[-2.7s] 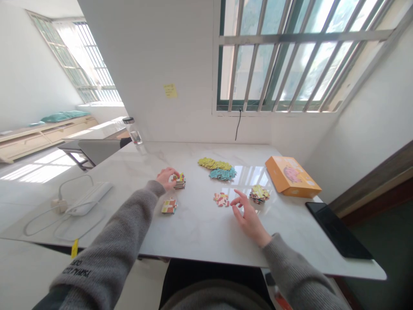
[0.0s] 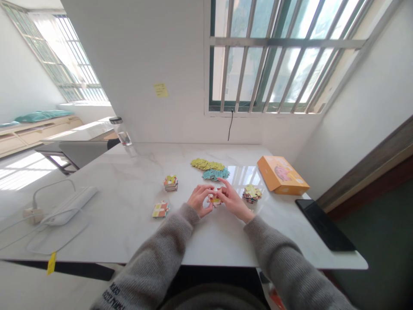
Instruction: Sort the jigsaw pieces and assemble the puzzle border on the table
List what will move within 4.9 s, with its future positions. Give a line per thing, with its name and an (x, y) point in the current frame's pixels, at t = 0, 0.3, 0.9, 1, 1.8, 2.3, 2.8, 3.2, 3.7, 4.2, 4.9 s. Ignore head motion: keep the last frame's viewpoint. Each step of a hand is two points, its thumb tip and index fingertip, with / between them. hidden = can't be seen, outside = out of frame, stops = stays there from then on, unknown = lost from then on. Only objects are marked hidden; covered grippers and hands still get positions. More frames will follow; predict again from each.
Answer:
red and cream jigsaw piece: (216, 197) (213, 194) (171, 174) (172, 176) (171, 178) stops
pale pink jigsaw piece: (215, 201) (215, 201) (215, 201) (215, 201) (215, 201) (215, 201) (215, 202) (214, 198) (216, 197) (250, 188) (251, 189)
left hand: (209, 203)/(216, 195) (208, 202)/(211, 198) (168, 181)/(167, 177) (167, 182)/(167, 178) (178, 183)/(179, 179) (212, 207)/(212, 197) (210, 202)/(210, 199) (213, 206)/(212, 196) (210, 204)/(210, 199) (210, 203)/(212, 193) (206, 197)/(209, 191)
right hand: (217, 191)/(216, 179) (227, 185)/(226, 175) (224, 188)/(224, 175) (225, 188)/(224, 175) (222, 192)/(218, 183) (221, 199)/(214, 194) (217, 198)/(212, 191) (217, 196)/(217, 188) (219, 201)/(213, 192) (254, 191)/(254, 189) (230, 208)/(221, 198)

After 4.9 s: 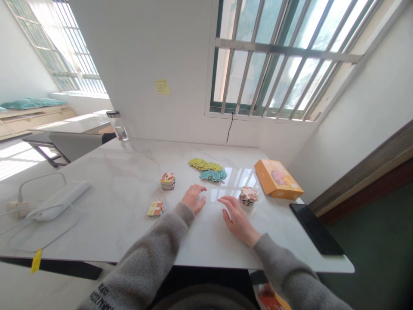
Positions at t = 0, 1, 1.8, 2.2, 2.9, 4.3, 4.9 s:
bunch of teal-backed jigsaw pieces: (210, 175) (215, 179) (206, 188) (207, 193) (209, 193) stops
left hand: (203, 198)/(207, 192) (213, 186)/(213, 175) (206, 194)/(204, 179) (209, 198)/(206, 183) (207, 199)/(204, 189) (214, 201)/(216, 195) (211, 198)/(214, 194)
right hand: (227, 210)/(219, 200) (223, 179)/(222, 172) (212, 190)/(208, 181) (214, 190)/(213, 188) (212, 197)/(209, 188) (218, 189)/(217, 177) (220, 188)/(216, 181)

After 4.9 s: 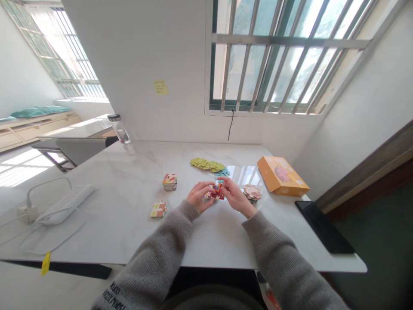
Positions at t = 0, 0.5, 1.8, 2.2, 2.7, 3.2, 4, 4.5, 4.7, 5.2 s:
red and pink jigsaw piece: (218, 189) (222, 188) (252, 190) stops
crimson patterned jigsaw piece: hidden hidden (213, 182) (219, 187) (218, 188) (215, 192) (166, 176) (168, 179) stops
left hand: (213, 197)/(215, 194) (213, 196)/(213, 186) (212, 193)/(210, 189) (212, 197)/(215, 191) (212, 197)/(214, 194) (208, 198)/(213, 193) (164, 182)/(165, 179) (163, 182)/(166, 178) (180, 186)/(182, 184) (207, 197)/(211, 194)
right hand: (221, 187)/(217, 180) (227, 194)/(226, 188) (219, 183)/(219, 174) (223, 187)/(219, 181) (224, 186)/(223, 176) (225, 185)/(224, 176) (222, 189)/(222, 176) (220, 191)/(220, 177) (219, 194)/(214, 186) (216, 197)/(212, 195)

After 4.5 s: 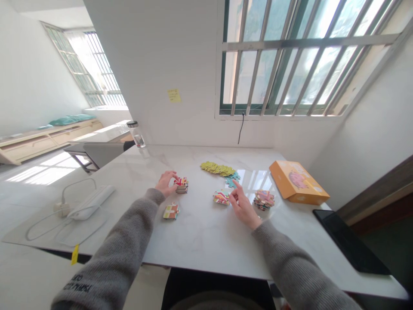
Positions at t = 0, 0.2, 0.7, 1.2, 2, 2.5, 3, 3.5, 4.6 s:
red and orange striped jigsaw piece: (221, 196) (221, 196) (222, 198) (221, 193) (224, 196) (228, 198) (227, 197) (213, 183) hidden
left hand: (175, 185)/(178, 181) (191, 190)/(193, 187) (217, 201)/(221, 198) (217, 199)/(218, 195) (222, 200)/(219, 195) (224, 207)/(226, 201) (223, 207)/(227, 200) (212, 195)/(211, 190) (191, 190)/(194, 186)
right hand: (231, 196)/(231, 181) (230, 198)/(225, 190) (227, 201)/(223, 199) (229, 197)/(226, 189) (229, 195)/(228, 187) (231, 196)/(228, 185) (230, 195)/(228, 184) (234, 192)/(233, 181) (231, 197)/(228, 184)

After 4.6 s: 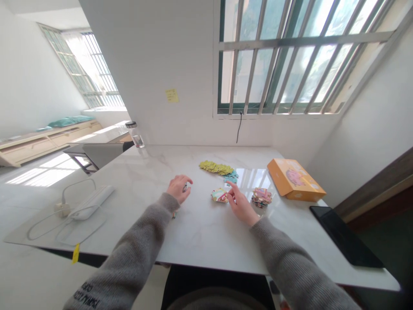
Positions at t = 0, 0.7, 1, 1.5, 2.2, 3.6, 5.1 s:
mint green and red jigsaw piece: (219, 195) (221, 197) (224, 200) (220, 203) (170, 209) stops
left hand: (189, 189)/(192, 185) (221, 202)/(220, 196) (221, 210)/(224, 202) (214, 215)/(217, 210) (165, 217)/(167, 213) (216, 199)/(218, 195) (223, 200)/(222, 195)
right hand: (229, 195)/(226, 182) (227, 193)/(225, 185) (228, 192)/(225, 185) (227, 194)/(223, 185) (226, 197)/(222, 187) (225, 198)/(222, 190) (227, 194)/(226, 182)

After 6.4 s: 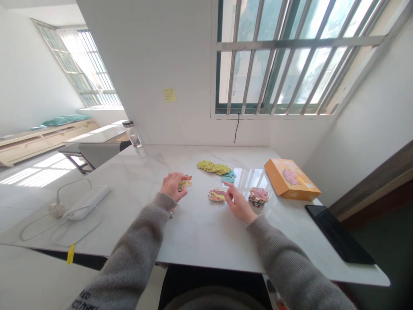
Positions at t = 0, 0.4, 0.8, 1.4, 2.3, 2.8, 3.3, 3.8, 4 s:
yellow patterned jigsaw piece: (185, 182) (176, 178) (177, 179) (178, 179) (178, 179) (178, 179) (178, 179) hidden hidden
tan and pink jigsaw piece: (217, 195) (217, 195) (217, 195) (220, 194) (226, 196) (221, 192) (220, 191) (180, 178) (178, 178)
left hand: (183, 188)/(186, 181) (173, 183)/(176, 180) (190, 188)/(193, 183) (215, 200)/(218, 194) (221, 205)/(225, 199) (218, 202)/(222, 194) (213, 200)/(215, 197) (176, 185)/(178, 183) (173, 183)/(175, 181)
right hand: (226, 194)/(223, 183) (225, 196)/(222, 184) (226, 195)/(222, 184) (226, 197)/(221, 188) (225, 193)/(224, 182) (227, 190)/(225, 188) (231, 188)/(228, 183) (224, 200)/(218, 196) (225, 201)/(218, 196)

